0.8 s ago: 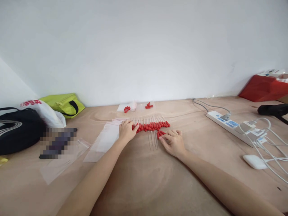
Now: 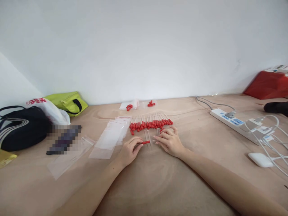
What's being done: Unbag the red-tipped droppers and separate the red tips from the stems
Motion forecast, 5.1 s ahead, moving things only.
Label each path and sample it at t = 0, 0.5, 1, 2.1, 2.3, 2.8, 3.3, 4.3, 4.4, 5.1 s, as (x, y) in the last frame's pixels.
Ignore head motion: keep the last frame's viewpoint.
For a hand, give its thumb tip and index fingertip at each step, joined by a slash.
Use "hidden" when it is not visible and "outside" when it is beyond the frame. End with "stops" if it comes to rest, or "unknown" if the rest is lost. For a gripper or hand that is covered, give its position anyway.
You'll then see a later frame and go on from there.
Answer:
red dropper tip: (146, 142) (151, 133) (149, 139) (145, 146) (140, 141) (122, 130) (130, 133) hidden hidden (130, 132)
clear dropper stem: (154, 141) (159, 134) (157, 139) (152, 146) (156, 138) (152, 133) hidden hidden hidden hidden
red dropper tip: hidden hidden hidden hidden hidden hidden hidden (131, 125) (132, 125) (146, 141)
left hand: (142, 144)/(143, 143) (145, 145)/(145, 141) (150, 143)/(151, 136) (144, 145)/(145, 150) (140, 142)/(141, 144) (125, 131)/(122, 130) (133, 135)/(128, 135) (136, 125)/(132, 126) (135, 123)/(132, 125) (144, 142)/(143, 143)
right hand: (156, 142)/(154, 138) (163, 135)/(161, 135) (160, 139)/(158, 139) (158, 144)/(158, 145) (161, 139)/(160, 139) (154, 135)/(152, 135) (149, 143)/(152, 138) (167, 133)/(166, 136) (167, 133)/(167, 136) (157, 144)/(155, 138)

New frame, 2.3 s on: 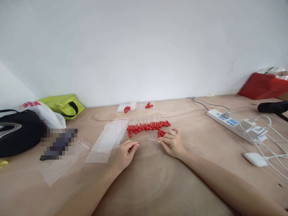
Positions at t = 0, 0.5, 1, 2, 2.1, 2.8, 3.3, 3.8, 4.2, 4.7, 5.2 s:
red dropper tip: (138, 144) (120, 133) (127, 136) hidden hidden (127, 135) stops
clear dropper stem: (154, 140) (150, 135) hidden hidden hidden hidden hidden hidden hidden hidden hidden
red dropper tip: hidden hidden hidden (129, 128) (129, 128) (144, 144) (144, 147) (137, 146) (124, 137) (121, 134) (125, 134)
clear dropper stem: hidden hidden hidden hidden hidden (152, 142) (152, 146) (157, 143) (159, 134) (150, 135) hidden
left hand: (138, 145)/(139, 147) (122, 133)/(120, 133) (131, 137)/(126, 137) (134, 127)/(130, 129) (133, 126)/(130, 128) (142, 145)/(141, 146) (147, 149)/(148, 144) (136, 146)/(138, 148) (122, 139)/(125, 133) (125, 134)/(122, 133) (123, 135)/(122, 133)
right hand: (160, 141)/(158, 141) (152, 137)/(150, 137) (147, 145)/(150, 141) (165, 135)/(164, 138) (165, 135)/(165, 138) (155, 147)/(153, 141) (155, 146)/(154, 146) (166, 141)/(163, 143) (166, 137)/(162, 136) (151, 138)/(149, 140) (145, 146)/(148, 141)

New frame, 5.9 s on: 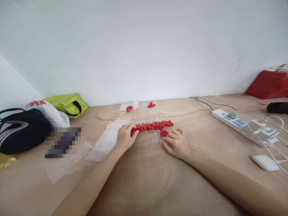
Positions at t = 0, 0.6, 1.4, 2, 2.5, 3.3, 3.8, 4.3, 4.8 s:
red dropper tip: (133, 130) (138, 126) (145, 146) (146, 149) (120, 132) (124, 136) hidden hidden hidden
clear dropper stem: hidden (142, 117) (154, 145) (153, 149) (156, 134) (151, 138) hidden hidden hidden
red dropper tip: hidden hidden hidden hidden hidden hidden (131, 127) (131, 128) (147, 146)
clear dropper stem: hidden hidden hidden hidden hidden hidden hidden (136, 119) (155, 144)
left hand: (137, 130)/(135, 129) (139, 128)/(137, 130) (143, 148)/(143, 144) (143, 148)/(144, 151) (121, 134)/(121, 129) (127, 138)/(125, 133) (132, 129)/(128, 129) (132, 131)/(130, 133) (144, 147)/(144, 146)
right hand: (162, 140)/(161, 140) (166, 136)/(165, 132) (157, 145)/(155, 144) (158, 148)/(158, 148) (162, 137)/(158, 136) (146, 150)/(150, 138) (161, 138)/(161, 135) (164, 136)/(163, 129) (158, 145)/(156, 140)

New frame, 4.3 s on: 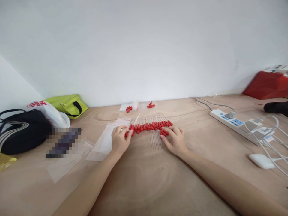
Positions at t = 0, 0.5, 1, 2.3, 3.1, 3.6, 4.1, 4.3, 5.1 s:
red dropper tip: (131, 128) (147, 145) (148, 148) (122, 128) hidden hidden hidden hidden hidden
clear dropper stem: (136, 119) (155, 143) (154, 147) (158, 132) hidden hidden hidden hidden hidden
red dropper tip: hidden hidden hidden hidden hidden (132, 122) (147, 144) (147, 146) (148, 148)
left hand: (132, 131)/(130, 133) (144, 146)/(144, 146) (148, 148)/(149, 148) (123, 130)/(121, 126) (131, 124)/(127, 128) (132, 123)/(131, 127) (145, 146)/(146, 145) (149, 147)/(149, 143) (147, 148)/(147, 150)
right hand: (163, 136)/(163, 129) (157, 144)/(156, 140) (157, 146)/(155, 147) (164, 134)/(161, 134) (158, 148)/(158, 137) (164, 137)/(164, 129) (157, 143)/(156, 141) (157, 145)/(157, 144) (159, 147)/(159, 147)

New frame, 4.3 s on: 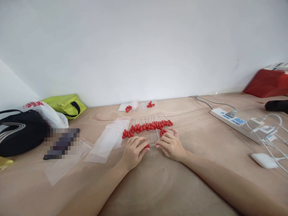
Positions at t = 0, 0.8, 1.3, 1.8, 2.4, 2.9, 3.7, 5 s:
red dropper tip: (147, 146) (148, 148) (130, 133) (124, 126) hidden hidden hidden hidden
clear dropper stem: (153, 145) (154, 148) (160, 131) (152, 134) hidden hidden hidden hidden
red dropper tip: hidden hidden hidden hidden (132, 127) (136, 132) (147, 148) (124, 126)
clear dropper stem: hidden hidden hidden hidden hidden (143, 126) (154, 148) hidden
left hand: (149, 148)/(149, 143) (147, 148)/(147, 151) (127, 136)/(129, 132) (126, 128)/(123, 125) (137, 127)/(134, 129) (135, 134)/(134, 135) (148, 149)/(149, 147) (128, 126)/(126, 124)
right hand: (157, 145)/(157, 144) (159, 147)/(159, 148) (167, 134)/(166, 135) (157, 134)/(154, 134) (148, 147)/(152, 137) (166, 137)/(165, 132) (158, 148)/(157, 147) (161, 137)/(160, 135)

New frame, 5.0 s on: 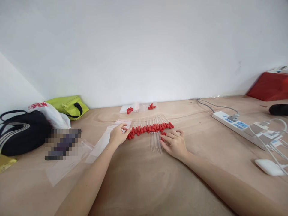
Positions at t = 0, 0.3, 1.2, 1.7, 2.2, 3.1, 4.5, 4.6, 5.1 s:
red dropper tip: hidden hidden (139, 146) (145, 149) (143, 151) (125, 129) hidden hidden hidden
clear dropper stem: hidden hidden (148, 143) (153, 149) (155, 150) (148, 138) (141, 141) stops
clear dropper stem: hidden hidden hidden hidden hidden hidden (156, 147) (156, 147) (154, 153)
left hand: (129, 128)/(127, 125) (131, 126)/(129, 128) (143, 146)/(140, 146) (148, 150)/(148, 148) (141, 150)/(142, 153) (128, 131)/(124, 128) (143, 150)/(143, 151) (143, 150)/(143, 151) (145, 152)/(146, 154)
right hand: (161, 139)/(161, 137) (157, 146)/(159, 138) (162, 145)/(161, 132) (158, 149)/(157, 148) (163, 148)/(163, 149) (148, 140)/(149, 142) (160, 150)/(159, 139) (159, 150)/(157, 144) (159, 152)/(158, 152)

